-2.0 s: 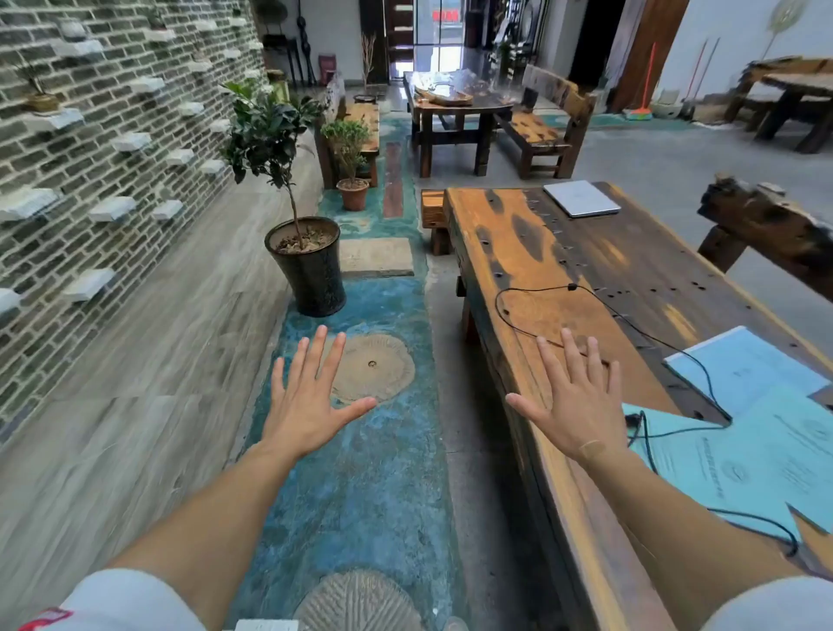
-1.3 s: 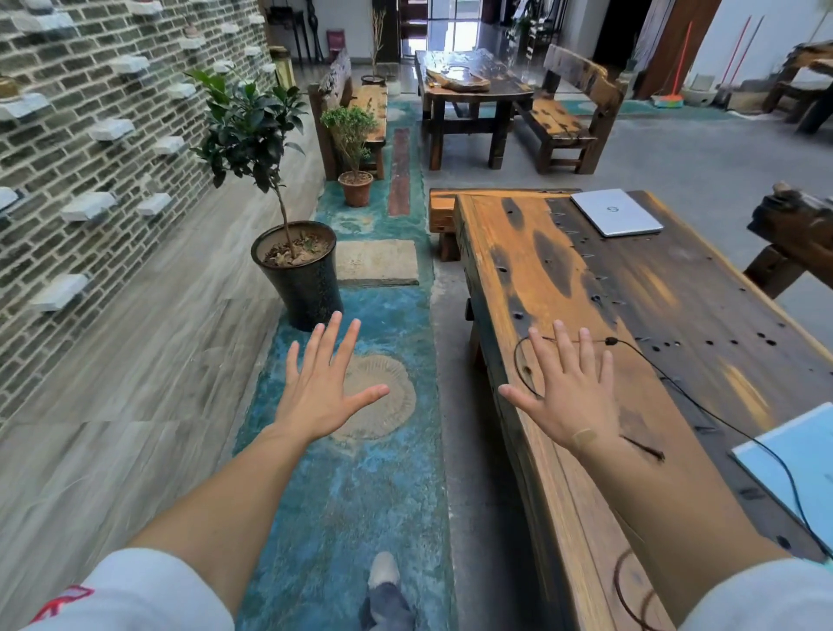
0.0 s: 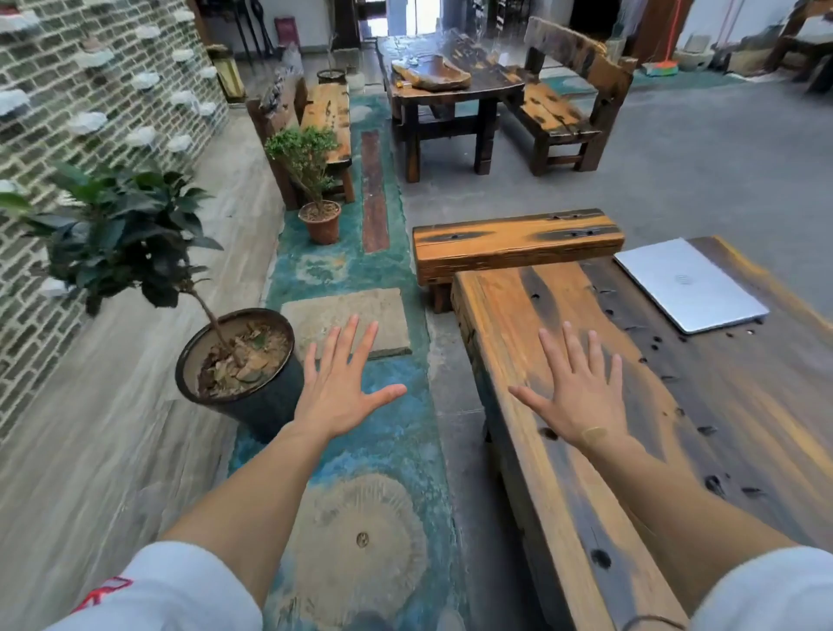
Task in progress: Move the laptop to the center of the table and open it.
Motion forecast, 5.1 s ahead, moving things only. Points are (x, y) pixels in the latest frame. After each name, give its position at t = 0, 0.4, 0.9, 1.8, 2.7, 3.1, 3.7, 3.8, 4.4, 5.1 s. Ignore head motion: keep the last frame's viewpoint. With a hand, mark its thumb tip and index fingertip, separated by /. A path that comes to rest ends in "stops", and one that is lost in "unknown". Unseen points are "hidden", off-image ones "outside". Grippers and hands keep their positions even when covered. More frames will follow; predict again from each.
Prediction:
silver HP laptop: (689, 284) (689, 284) (689, 284) (689, 284) (681, 280) (677, 291) (668, 281) (664, 284) (653, 387) outside
left hand: (402, 383)/(370, 320) (467, 302)/(453, 250) (526, 251)/(532, 210) (624, 239)/(637, 214) (646, 257)/(644, 243) (658, 261)/(636, 251) (652, 244)/(629, 244) (647, 244)/(632, 248) (650, 322)/(641, 318) (669, 561)/(670, 541)
right hand: (513, 382)/(547, 327) (565, 322)/(609, 288) (607, 289)/(667, 274) (686, 279)/(747, 285) (700, 301)/(736, 321) (712, 307)/(734, 334) (698, 299)/(706, 321) (697, 301)/(704, 327) (666, 429)/(668, 465) outside

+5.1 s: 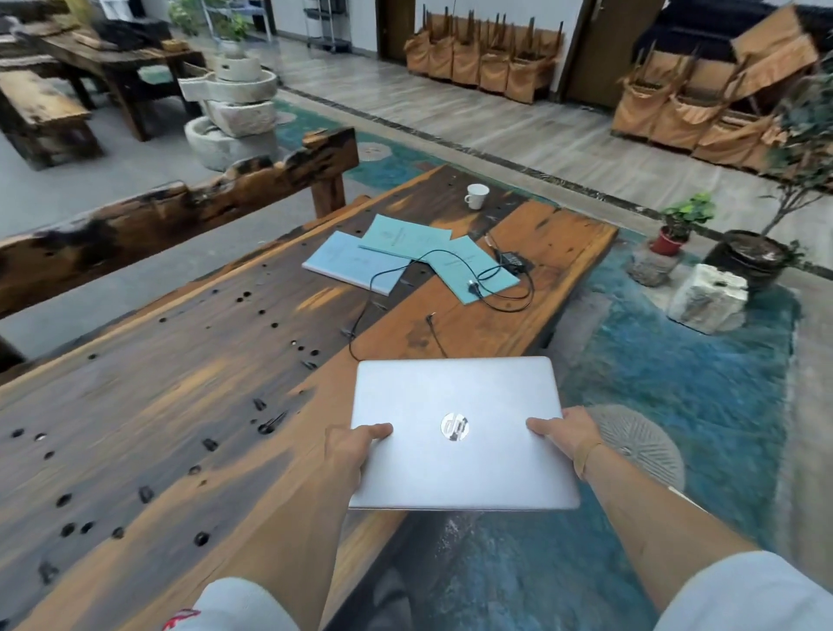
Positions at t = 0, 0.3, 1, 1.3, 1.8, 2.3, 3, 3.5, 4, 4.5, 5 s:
silver HP laptop: (459, 432) (420, 382) (279, 410) (281, 417) (362, 348) (377, 345) (374, 349) (376, 347) (376, 344) (378, 336) (378, 337)
left hand: (396, 423)/(370, 430) (364, 388)/(351, 399) (227, 447)/(217, 457) (232, 454)/(213, 484) (331, 375)/(314, 406) (346, 378)/(332, 407) (341, 392)/(323, 417) (340, 393)/(325, 415) (360, 404)/(340, 425) (397, 385)/(355, 365) (398, 379)/(389, 353)
right hand: (523, 419)/(539, 422) (479, 377)/(489, 379) (329, 392)/(336, 386) (329, 390)/(347, 372) (396, 329)/(405, 317) (405, 328)/(408, 325) (403, 330)/(409, 326) (417, 335)/(415, 328) (428, 338)/(432, 338) (429, 332)/(434, 333) (441, 329)/(437, 331)

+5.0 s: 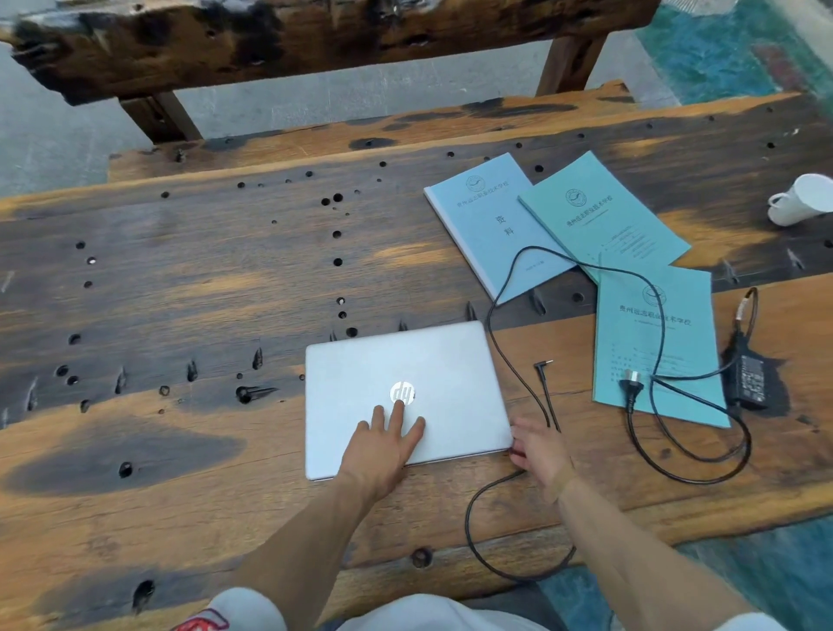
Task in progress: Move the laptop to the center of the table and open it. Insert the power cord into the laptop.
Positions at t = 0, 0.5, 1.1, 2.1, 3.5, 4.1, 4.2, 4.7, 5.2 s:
silver HP laptop: (405, 397) (405, 398) (405, 391) (397, 356) (401, 347) (400, 344) (400, 346) (399, 341) (406, 341)
black power adapter with cord: (747, 377) (747, 377) (747, 377) (747, 377) (747, 371) (746, 363) stops
left hand: (400, 458)/(418, 411) (397, 460)/(415, 414) (389, 435)/(392, 421) (361, 237)/(357, 242) (437, 386)/(420, 353) (438, 383)/(424, 356) (438, 388)/(427, 360) (467, 381)/(458, 334) (485, 378)/(480, 337)
right hand: (511, 435)/(510, 423) (482, 528)/(490, 477) (501, 478)/(483, 436) (500, 474)/(485, 442) (534, 366)/(553, 374) (536, 326)/(537, 337) (499, 331)/(501, 340) (514, 336)/(514, 343) (508, 329)/(503, 334)

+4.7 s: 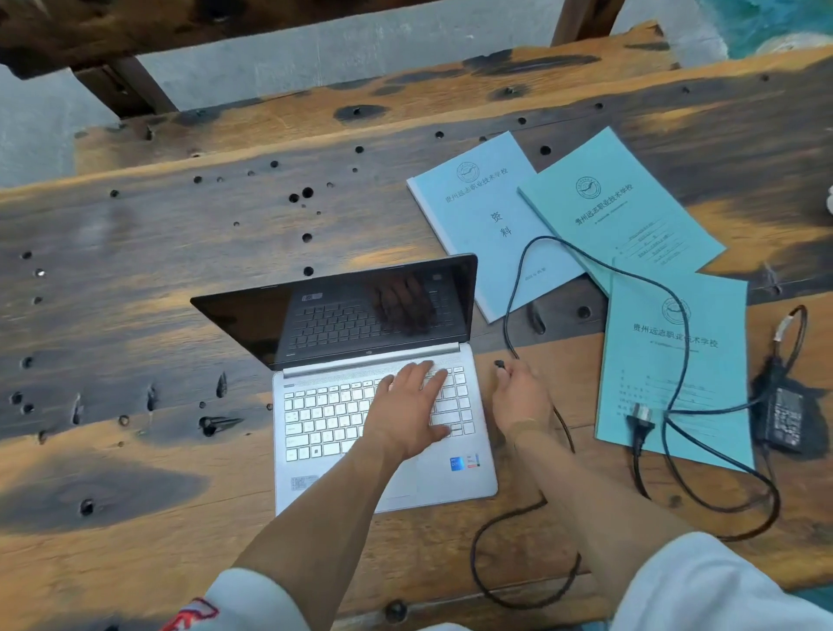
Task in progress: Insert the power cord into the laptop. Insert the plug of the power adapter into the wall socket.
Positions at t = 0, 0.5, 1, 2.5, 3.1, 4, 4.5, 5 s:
left hand: (450, 420)/(442, 362) (471, 414)/(467, 363) (466, 418)/(462, 371) (469, 418)/(464, 366) (469, 418)/(465, 365) (455, 431)/(441, 359) (465, 460)/(458, 375) (635, 524)/(643, 426)
right hand: (506, 366)/(507, 370) (500, 355)/(495, 358) (496, 352)/(491, 363) (489, 357)/(491, 367) (501, 382)/(496, 349) (484, 397)/(493, 354) (559, 473)/(606, 414) (817, 625)/outside

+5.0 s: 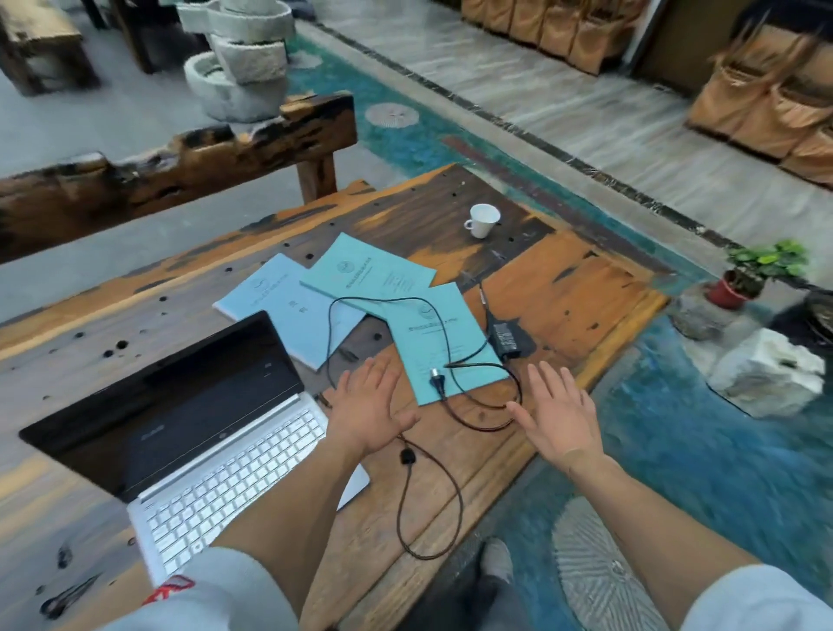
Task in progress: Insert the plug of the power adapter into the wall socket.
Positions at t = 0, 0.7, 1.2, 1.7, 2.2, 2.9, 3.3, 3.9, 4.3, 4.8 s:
black power adapter with cord: (504, 340) (504, 340) (504, 337) (514, 329) (658, 315) outside outside outside outside outside
left hand: (419, 408)/(398, 355) (478, 388)/(441, 363) (454, 389)/(428, 391) (434, 390)/(426, 391) (478, 274)/(466, 283) (801, 343)/(788, 341) outside outside (788, 619)/(782, 611) (681, 591)/(678, 583)
right hand: (512, 399)/(533, 363) (569, 355)/(574, 333) (505, 346)/(519, 329) (512, 340)/(532, 333) (641, 330)/(668, 328) outside outside outside outside outside

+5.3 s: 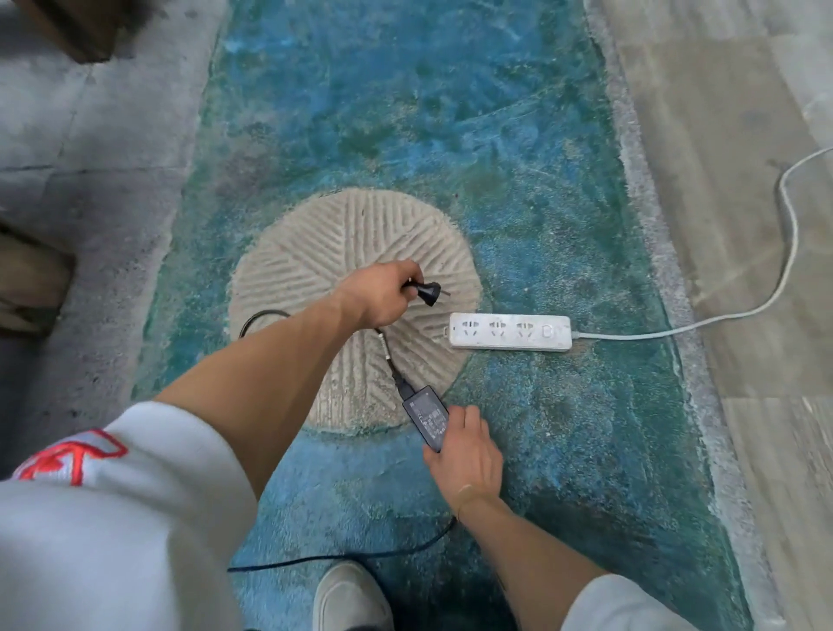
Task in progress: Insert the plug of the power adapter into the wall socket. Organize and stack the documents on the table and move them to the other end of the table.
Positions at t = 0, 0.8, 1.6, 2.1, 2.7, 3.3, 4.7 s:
black power adapter with cord: (428, 416) (435, 412) (436, 413) (433, 411) (435, 423) (404, 408) (404, 408)
left hand: (413, 285)/(419, 283) (453, 319)/(455, 308) (465, 318)/(456, 316) (471, 320)/(469, 316) (468, 325)/(472, 317) (590, 99)/(517, 2) unknown
right hand: (425, 437)/(448, 415) (501, 350)/(503, 305) (500, 350)/(503, 305) (500, 349)/(503, 305) (494, 352)/(510, 301) (679, 41)/outside unknown

